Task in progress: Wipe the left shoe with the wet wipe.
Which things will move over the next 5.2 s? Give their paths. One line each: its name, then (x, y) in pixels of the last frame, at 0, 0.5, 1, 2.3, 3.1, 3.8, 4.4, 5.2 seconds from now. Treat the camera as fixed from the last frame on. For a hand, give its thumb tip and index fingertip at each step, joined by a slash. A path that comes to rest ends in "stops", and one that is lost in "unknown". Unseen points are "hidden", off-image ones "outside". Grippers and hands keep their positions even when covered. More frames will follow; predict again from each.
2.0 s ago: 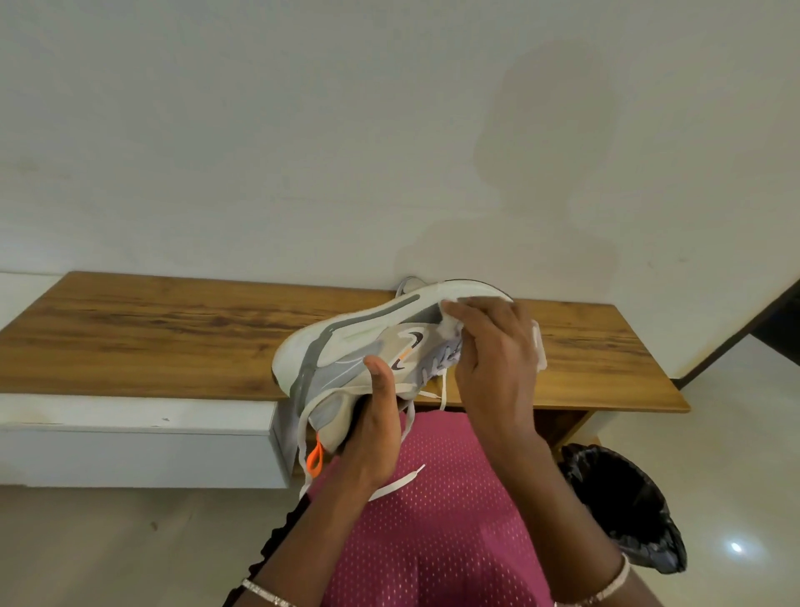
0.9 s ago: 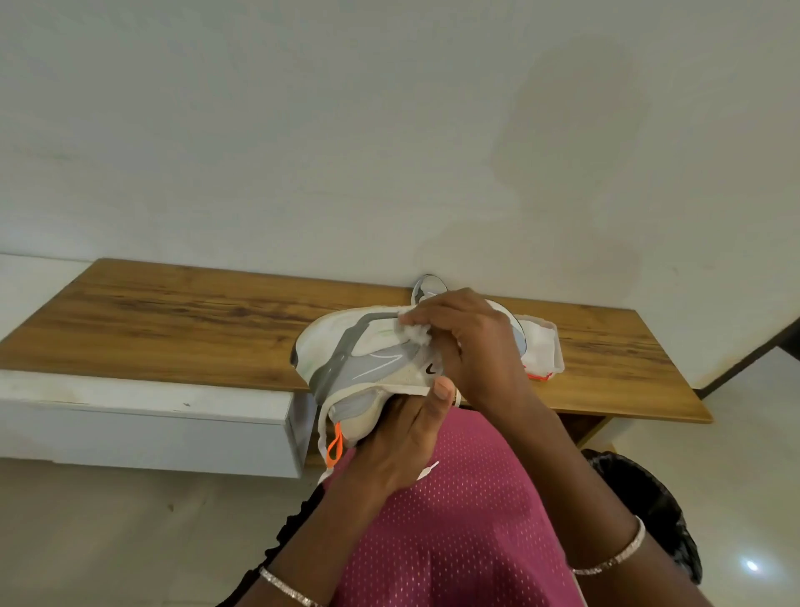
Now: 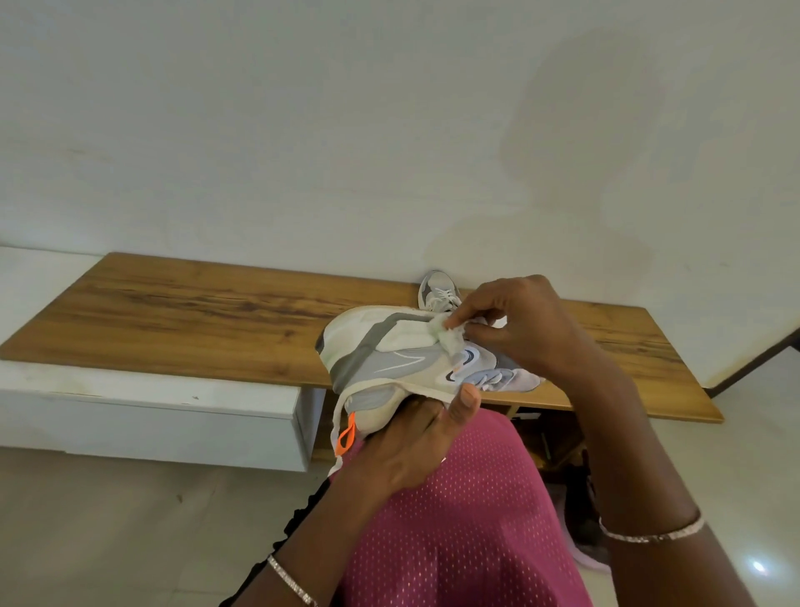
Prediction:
grey and white sneaker: (406, 360) (409, 360) (406, 361) (416, 347) (422, 361) stops
crumpled white wet wipe: (446, 334) (448, 330) (440, 352) (411, 366) (498, 325) (487, 337) (456, 335) (441, 329)
left hand: (473, 386)/(479, 376) (467, 370)/(461, 399) (470, 368)/(442, 393) (456, 363)/(470, 342) (480, 396)/(470, 363) (489, 411)/(471, 379) (512, 430)/(465, 405) (463, 416)/(459, 417)
right hand: (460, 330)/(443, 322) (463, 328)/(452, 319) (471, 344)/(444, 336) (442, 365)/(419, 361) (522, 329)/(494, 318) (507, 330)/(476, 322) (468, 331)/(446, 321) (460, 341)/(436, 322)

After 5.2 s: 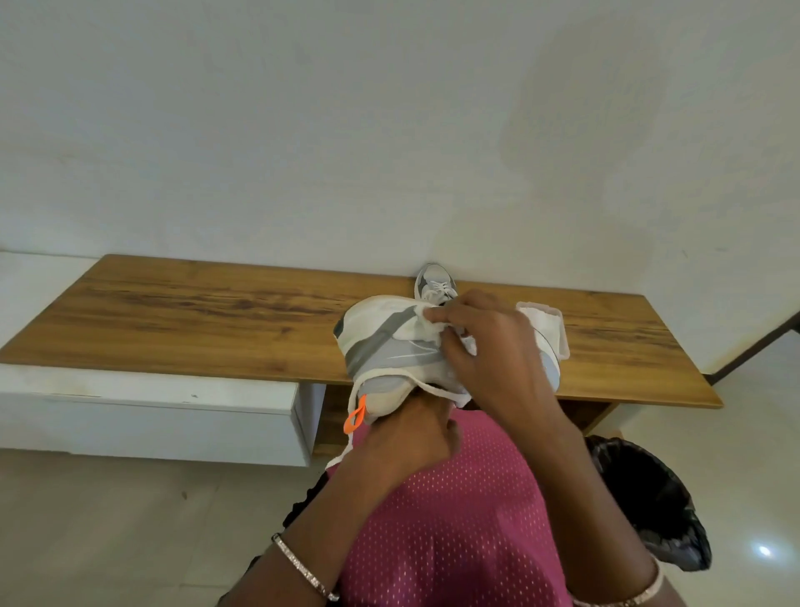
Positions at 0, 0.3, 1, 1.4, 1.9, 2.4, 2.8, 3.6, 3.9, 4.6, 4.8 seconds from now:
grey and white sneaker: (412, 353) (399, 344) (434, 292) (464, 265) (459, 269) (417, 269) (415, 277) hidden hidden (393, 281) (384, 288)
crumpled white wet wipe: (429, 320) (428, 333) (490, 315) (481, 301) (472, 262) (446, 361) (424, 326) hidden hidden (448, 318) (435, 312)
left hand: (455, 406)/(450, 408) (434, 396)/(439, 393) (431, 345)/(430, 314) (452, 294)/(466, 282) (481, 316)/(493, 297) (351, 247)/(437, 262) (335, 268)/(430, 272) unknown
right hand: (448, 331)/(424, 313) (456, 339)/(429, 326) (514, 328)/(498, 302) (489, 316)/(492, 284) (491, 273)/(491, 242) (479, 371)/(464, 354) (456, 340)/(442, 325) unknown

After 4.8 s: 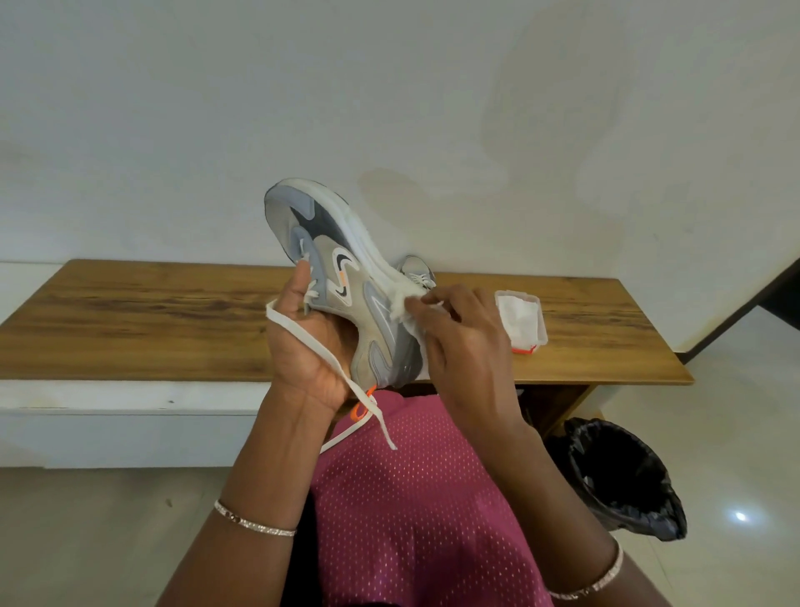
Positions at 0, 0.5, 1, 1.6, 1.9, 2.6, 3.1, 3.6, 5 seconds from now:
grey and white sneaker: (352, 282) (356, 296) (353, 303) (361, 309) (363, 311) (365, 337) (368, 350) (380, 355) (369, 341)
crumpled white wet wipe: (405, 304) (412, 320) (417, 345) (413, 338) (419, 341) (405, 368) (405, 343) (416, 319) (394, 316)
left hand: (310, 264)/(360, 258) (320, 271)/(368, 265) (321, 283)/(365, 278) (319, 293)/(364, 285) (328, 291)/(370, 287) (327, 313)/(355, 312) (331, 323)/(350, 323) (347, 343)/(368, 331) (342, 331)/(359, 323)
right hand: (425, 332)/(421, 310) (433, 342)/(425, 326) (446, 369)/(432, 345) (454, 360)/(436, 340) (446, 371)/(437, 348) (436, 393)/(417, 367) (438, 356)/(421, 338) (441, 341)/(429, 324) (419, 343)/(412, 316)

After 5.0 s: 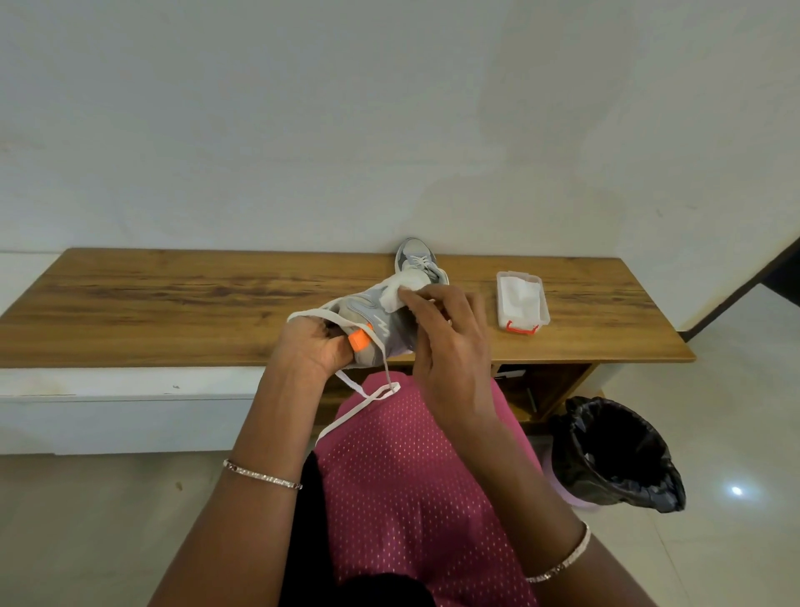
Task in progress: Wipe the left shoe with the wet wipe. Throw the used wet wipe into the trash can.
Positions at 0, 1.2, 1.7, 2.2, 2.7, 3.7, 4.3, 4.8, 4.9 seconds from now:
grey and white sneaker: (372, 320) (380, 327) (378, 316) (339, 312) (369, 323) (361, 281) (370, 287) stops
crumpled white wet wipe: (398, 294) (421, 343) (389, 326) (357, 328) (387, 345) (462, 297) (452, 296) (486, 293) (516, 311)
left hand: (345, 311)/(362, 302) (337, 321)/(349, 300) (316, 281)/(364, 293) (320, 283)/(359, 298) (334, 276)/(371, 293) (385, 232)/(389, 267) (394, 246)/(394, 269) (479, 293)/(482, 284) (508, 312)/(510, 302)
right hand: (423, 321)/(415, 294) (436, 348)/(428, 323) (407, 367)/(394, 336) (381, 341)/(362, 317) (400, 374)/(394, 348) (454, 313)/(466, 299) (450, 312)/(455, 298) (485, 306)/(489, 297) (511, 318)/(512, 311)

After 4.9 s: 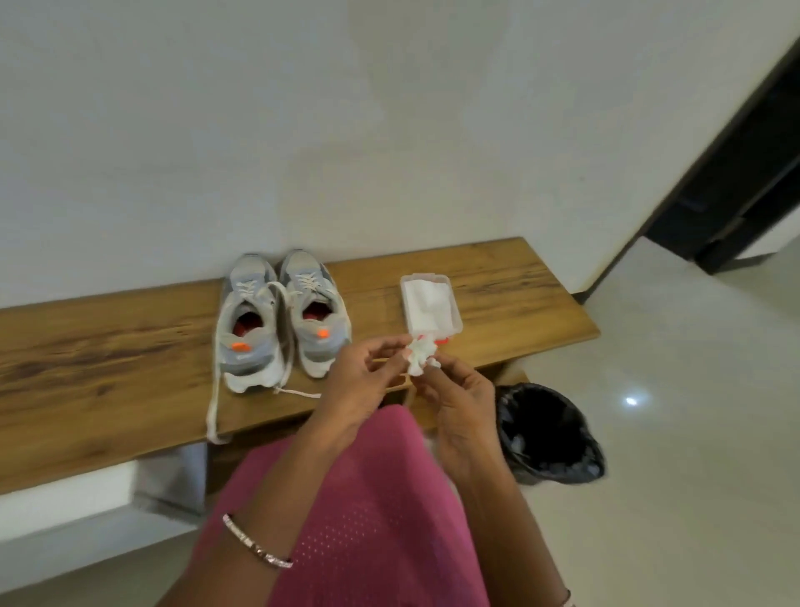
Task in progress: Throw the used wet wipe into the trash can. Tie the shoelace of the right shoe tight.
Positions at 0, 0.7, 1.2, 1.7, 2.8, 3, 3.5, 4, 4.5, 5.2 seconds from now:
grey and white sneaker: (316, 310) (316, 310) (316, 310) (316, 310) (314, 306) (325, 332) (339, 362) stops
crumpled white wet wipe: (421, 354) (580, 413) hidden hidden hidden hidden hidden hidden hidden hidden
left hand: (412, 356)/(414, 341) (538, 405)/(540, 405) (517, 399)/(523, 397) (400, 369)/(406, 366) (319, 330)/(316, 329) (325, 348)/(324, 351) (311, 334)/(315, 332) (326, 334)/(330, 331) (324, 340)/(319, 343) (322, 337)/(316, 343)
right hand: (416, 367)/(417, 356) (590, 421)/(591, 415) (564, 417)/(563, 409) (441, 384)/(438, 374) (336, 326)/(340, 307) (345, 348)/(351, 326) (374, 338)/(372, 333) (347, 334)/(344, 334) (349, 334)/(351, 333) (346, 339)/(344, 335)

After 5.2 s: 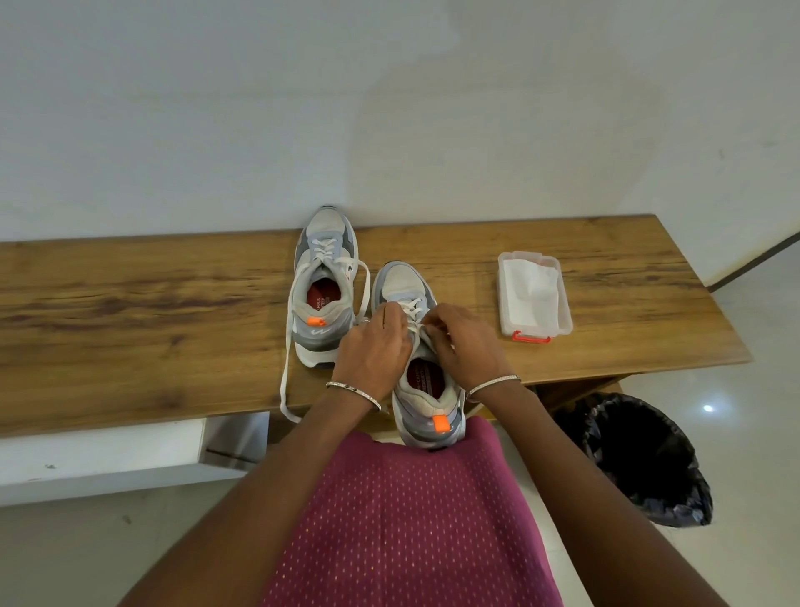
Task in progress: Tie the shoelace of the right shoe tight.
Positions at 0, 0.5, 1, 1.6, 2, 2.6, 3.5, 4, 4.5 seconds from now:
left hand: (404, 322)/(394, 325) (403, 326)/(395, 328) (404, 330)/(397, 330) (406, 328)/(398, 330) (404, 329)/(398, 327) (394, 340)/(403, 330) (412, 325)/(394, 331) (432, 292)/(415, 320) (434, 282)/(425, 311)
right hand: (430, 325)/(427, 320) (425, 333)/(437, 319) (434, 313)/(428, 311) (426, 321)/(427, 311) (440, 325)/(434, 317) (437, 325)/(439, 322) (388, 375)/(438, 334) (390, 372)/(430, 342) (388, 372)/(428, 340)

